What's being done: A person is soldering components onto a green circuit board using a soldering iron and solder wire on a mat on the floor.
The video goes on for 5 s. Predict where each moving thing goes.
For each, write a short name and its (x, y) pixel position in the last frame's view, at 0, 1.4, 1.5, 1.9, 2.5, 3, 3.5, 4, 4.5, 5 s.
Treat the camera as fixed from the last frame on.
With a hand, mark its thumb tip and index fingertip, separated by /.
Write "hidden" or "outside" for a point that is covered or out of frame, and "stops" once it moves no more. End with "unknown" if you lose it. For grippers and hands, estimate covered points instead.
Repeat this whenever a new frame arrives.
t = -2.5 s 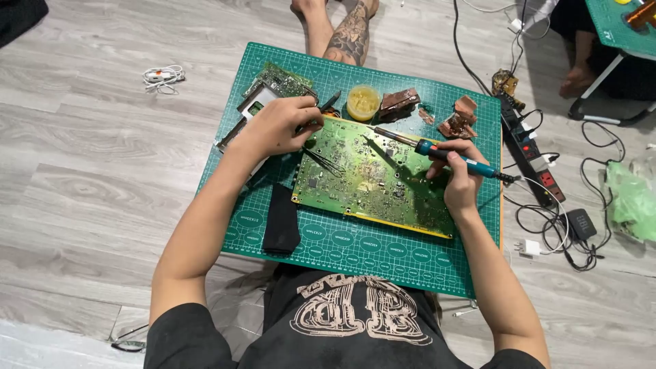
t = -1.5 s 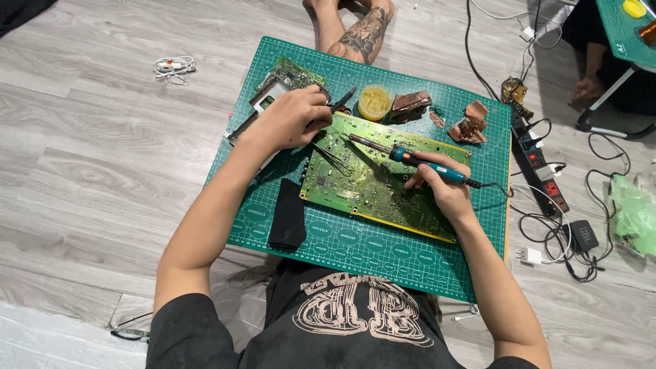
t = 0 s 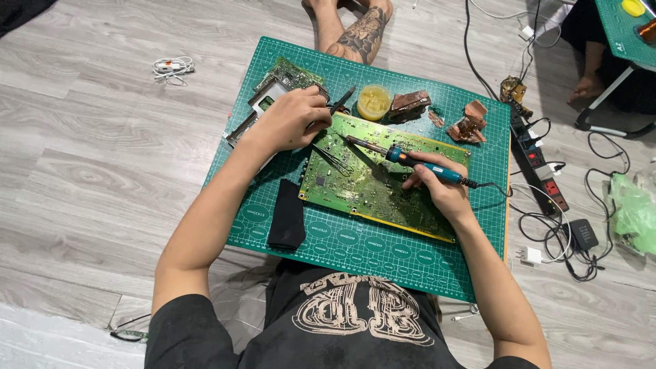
left hand: (328, 122)/(323, 125) (327, 119)/(323, 117) (327, 120)/(324, 119) (326, 120)/(323, 118) (327, 120)/(324, 119) (329, 121)/(326, 118) (328, 119)/(325, 118) (330, 118)/(326, 116) stops
right hand: (418, 167)/(412, 154) (416, 173)/(412, 162) (417, 173)/(412, 162) (415, 176)/(411, 167) (415, 176)/(411, 170) (417, 172)/(411, 164) stops

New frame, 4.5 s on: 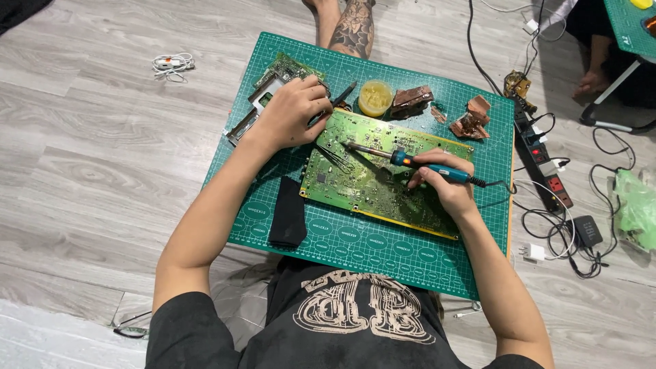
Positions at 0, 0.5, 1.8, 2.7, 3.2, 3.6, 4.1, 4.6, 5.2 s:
left hand: (330, 112)/(326, 111) (334, 108)/(327, 109) (320, 98)/(322, 97) (329, 122)/(324, 122) stops

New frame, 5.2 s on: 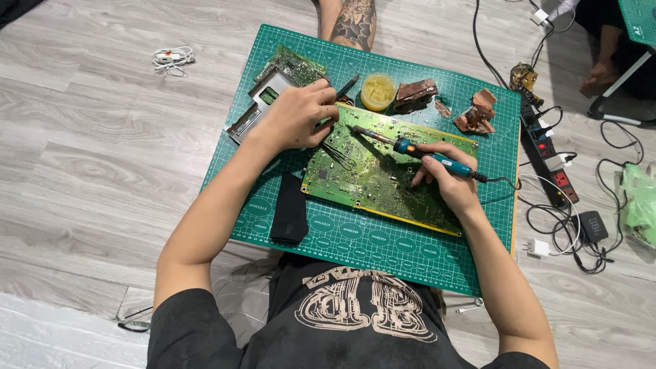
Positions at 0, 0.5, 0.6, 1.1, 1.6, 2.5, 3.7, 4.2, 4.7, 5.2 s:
left hand: (334, 118)/(326, 119) (332, 118)/(328, 118) (333, 118)/(327, 118) (332, 108)/(325, 111) (331, 108)/(324, 111) (325, 104)/(325, 102) (327, 103)/(326, 100) (326, 121)/(323, 119) (328, 125)/(320, 124) (327, 128)/(320, 125)

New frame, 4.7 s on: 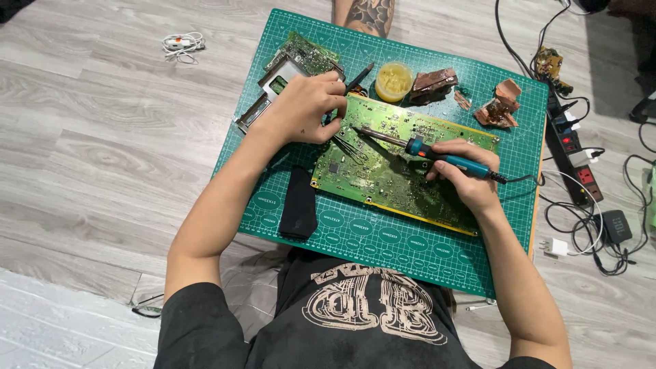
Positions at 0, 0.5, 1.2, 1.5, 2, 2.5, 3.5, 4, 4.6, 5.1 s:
left hand: (339, 118)/(330, 116) (338, 120)/(330, 118) (340, 116)/(332, 116) (337, 113)/(336, 111) (335, 113)/(335, 112) (336, 115)/(335, 112) (331, 85)/(325, 87) (329, 83)/(327, 84) stops

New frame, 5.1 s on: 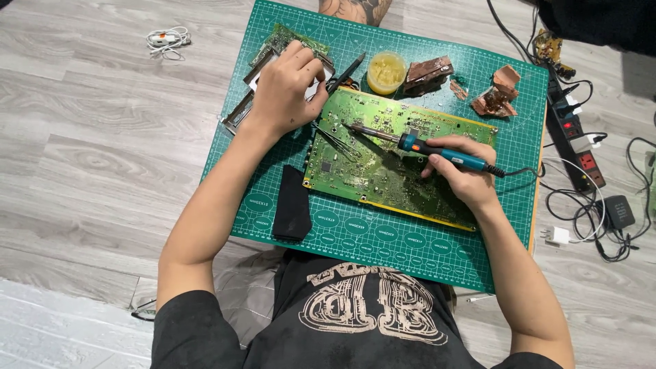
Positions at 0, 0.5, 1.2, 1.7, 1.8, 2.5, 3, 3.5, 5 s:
teal soldering iron: (421, 148) (435, 143) (500, 134) stops
thin metal tweezers: (337, 142) (337, 142) (337, 142) (337, 142) (337, 142) (343, 150) (345, 149) (341, 99) (340, 96)
left hand: (319, 78)/(316, 80) (320, 72)/(320, 71) (314, 68)/(313, 70) (293, 65)/(286, 61) (294, 69)/(288, 64) (334, 138)/(328, 129) (336, 148)/(331, 144) (346, 89)/(352, 89) (328, 86)/(335, 96)
right hand: (430, 161)/(430, 144) (444, 153)/(443, 139) (519, 139)/(508, 126) (526, 137)/(510, 126) (523, 135)/(507, 124) stops

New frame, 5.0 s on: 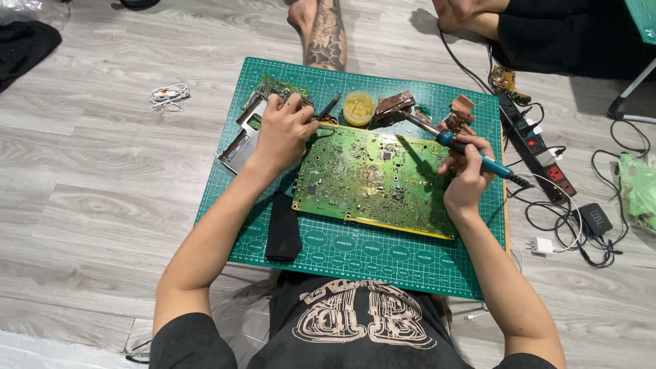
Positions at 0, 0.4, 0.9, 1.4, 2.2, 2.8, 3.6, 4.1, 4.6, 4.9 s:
teal soldering iron: (458, 147) (458, 147) (454, 146) (449, 143) (443, 148) (448, 145) (445, 148) stops
left hand: (307, 119)/(313, 126) (313, 114)/(314, 125) (308, 116)/(311, 128) (306, 118)/(311, 127) (306, 115)/(313, 123) (300, 111)/(312, 107) (297, 110)/(308, 105) stops
right hand: (472, 145)/(459, 136) (471, 145)/(458, 138) (466, 145)/(454, 138) (460, 143)/(448, 134) (452, 147)/(440, 139) (455, 145)/(442, 138) (450, 148)/(439, 142) (446, 150)/(436, 144) (444, 151)/(434, 145) (440, 152)/(430, 147)

